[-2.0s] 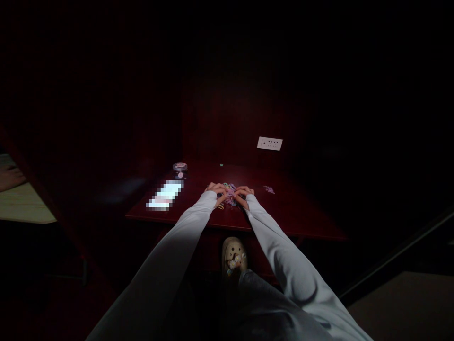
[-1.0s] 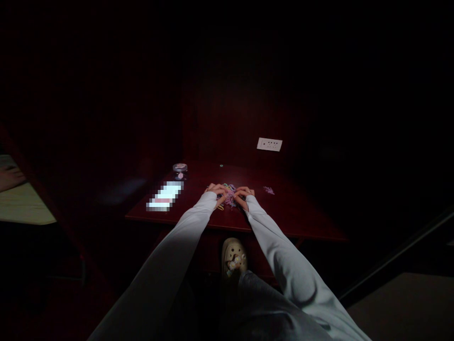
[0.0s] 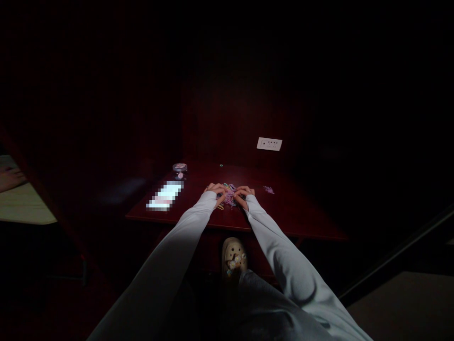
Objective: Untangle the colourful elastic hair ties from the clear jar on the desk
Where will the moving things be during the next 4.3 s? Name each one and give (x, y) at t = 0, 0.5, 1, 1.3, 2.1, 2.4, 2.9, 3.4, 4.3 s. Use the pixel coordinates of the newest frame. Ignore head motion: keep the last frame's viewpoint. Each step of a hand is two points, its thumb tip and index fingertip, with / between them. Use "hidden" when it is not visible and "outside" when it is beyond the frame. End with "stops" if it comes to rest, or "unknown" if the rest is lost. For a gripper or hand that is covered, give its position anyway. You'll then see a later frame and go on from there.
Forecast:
right hand: (232, 194)/(232, 197) (233, 194)/(234, 197) (234, 194)/(234, 198) (235, 193)/(235, 197) (239, 192)/(239, 196) (241, 191)/(241, 195) (240, 191)/(239, 194) (231, 193)/(233, 197) (235, 192)/(235, 195)

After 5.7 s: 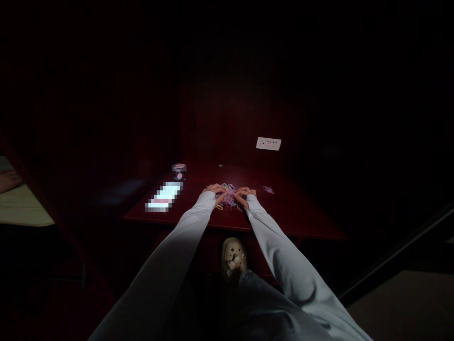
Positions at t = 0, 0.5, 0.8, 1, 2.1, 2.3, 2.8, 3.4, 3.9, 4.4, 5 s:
purple hair tie: hidden hidden hidden hidden (243, 188) (270, 187) (273, 189) hidden hidden hidden hidden
left hand: (224, 194)/(226, 194) (224, 197)/(228, 196) (226, 196)/(227, 196) (226, 197)/(227, 197) (222, 193)/(223, 195) (216, 187)/(217, 188) (213, 185)/(215, 186) (207, 177)/(212, 183) (199, 171)/(212, 182) (202, 171)/(214, 185) (203, 170)/(214, 186)
right hand: (232, 193)/(232, 197) (231, 193)/(232, 198) (230, 194)/(232, 198) (230, 194)/(232, 198) (243, 184)/(242, 192) (270, 181)/(267, 188) (275, 187)/(275, 191) (254, 186)/(253, 188) (211, 202)/(212, 200) (222, 191)/(223, 192) (226, 183)/(224, 187)

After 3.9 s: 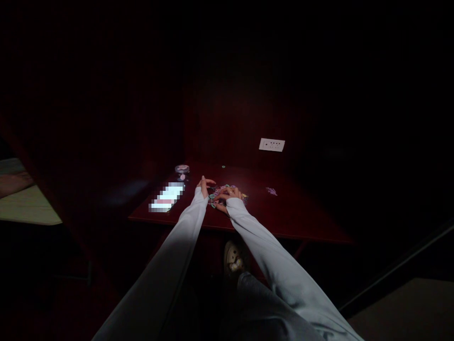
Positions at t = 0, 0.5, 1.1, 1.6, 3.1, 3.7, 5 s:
left hand: (201, 172)/(214, 184) (204, 172)/(216, 186) (205, 172)/(216, 187) (205, 172)/(216, 187) (209, 176)/(214, 187) (221, 187)/(220, 191) (219, 187)/(219, 193)
right hand: (213, 203)/(214, 201) (224, 192)/(224, 194) (228, 184)/(225, 188) (265, 181)/(253, 189) (220, 200)/(220, 202) (225, 193)/(225, 196) (225, 194)/(224, 194)

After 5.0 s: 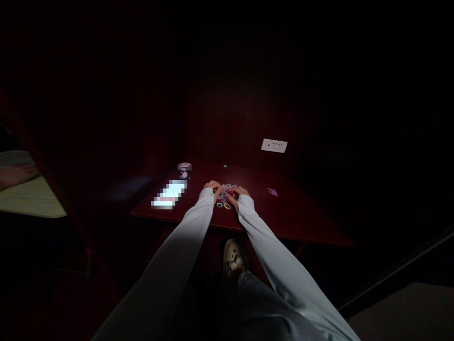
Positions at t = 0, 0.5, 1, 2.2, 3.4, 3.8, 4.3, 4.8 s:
left hand: (221, 186)/(220, 192) (220, 186)/(219, 191) (219, 190)/(220, 190) (219, 186)/(220, 193) (211, 171)/(218, 186) (216, 178)/(219, 188) (221, 196)/(220, 194) (220, 195)/(220, 194)

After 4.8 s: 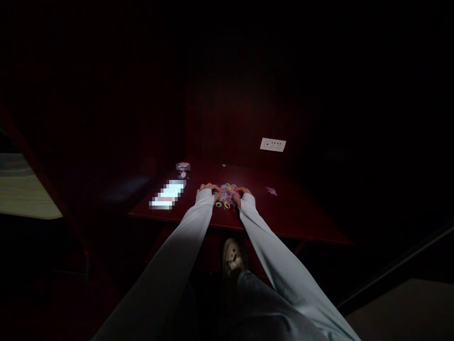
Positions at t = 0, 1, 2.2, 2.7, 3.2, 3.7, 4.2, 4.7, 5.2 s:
left hand: (218, 194)/(219, 194) (222, 189)/(222, 188) stops
right hand: (234, 195)/(233, 192) (237, 191)/(233, 190) (225, 192)/(226, 192) (227, 189)/(228, 194) (228, 190)/(228, 193) (229, 189)/(229, 193) (228, 187)/(228, 192) (231, 186)/(230, 191) (227, 191)/(228, 193)

